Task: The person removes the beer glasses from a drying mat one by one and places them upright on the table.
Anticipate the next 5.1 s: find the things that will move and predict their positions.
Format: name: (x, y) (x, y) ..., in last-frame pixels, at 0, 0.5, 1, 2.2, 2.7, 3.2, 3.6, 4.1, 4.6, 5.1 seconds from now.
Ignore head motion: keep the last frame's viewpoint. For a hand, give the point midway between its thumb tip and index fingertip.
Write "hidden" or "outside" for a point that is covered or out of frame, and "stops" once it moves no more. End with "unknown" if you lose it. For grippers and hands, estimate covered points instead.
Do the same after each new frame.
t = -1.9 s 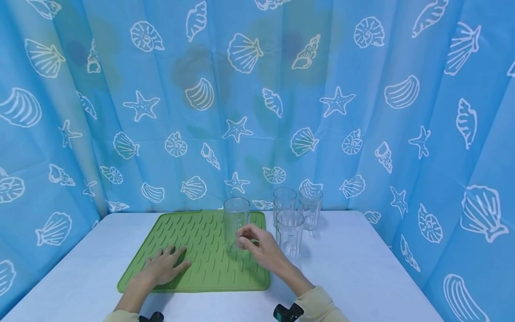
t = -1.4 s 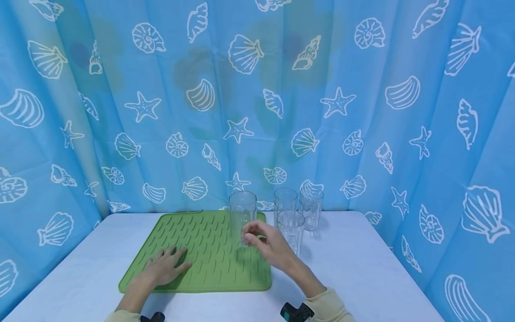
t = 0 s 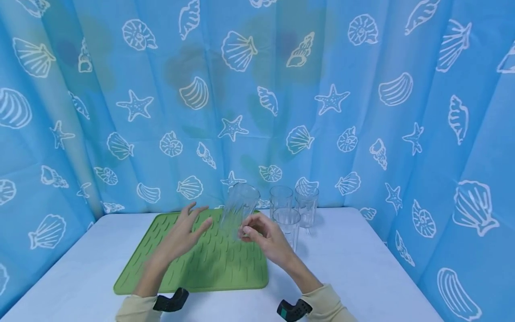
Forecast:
clear glass beer mug: (239, 210) (240, 206) (246, 204) (239, 204) (233, 206) (231, 212) (230, 217) stops
left hand: (217, 211) (226, 196) (229, 196) (227, 196) (225, 195) (229, 198) (230, 199) (231, 200) (231, 201) (220, 196)
right hand: (249, 225) (252, 220) (261, 212) (251, 221) (246, 225) (248, 225) (246, 228) (244, 231) stops

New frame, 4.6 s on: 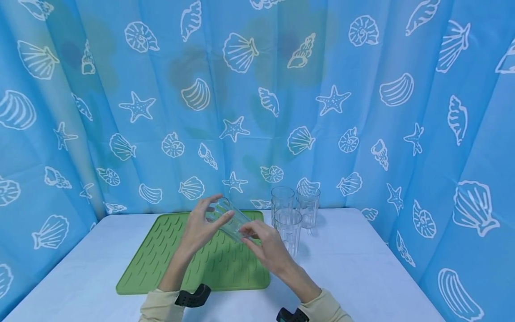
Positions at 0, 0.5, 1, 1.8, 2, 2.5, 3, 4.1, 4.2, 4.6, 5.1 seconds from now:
clear glass beer mug: (231, 219) (233, 218) (240, 212) (268, 201) (280, 198) (307, 196) (322, 200) (314, 232) stops
left hand: (233, 201) (221, 197) (209, 210) (198, 243) (199, 249) (198, 253) stops
right hand: (246, 233) (246, 234) (249, 232) (276, 222) (285, 220) (311, 216) (324, 216) (324, 243) stops

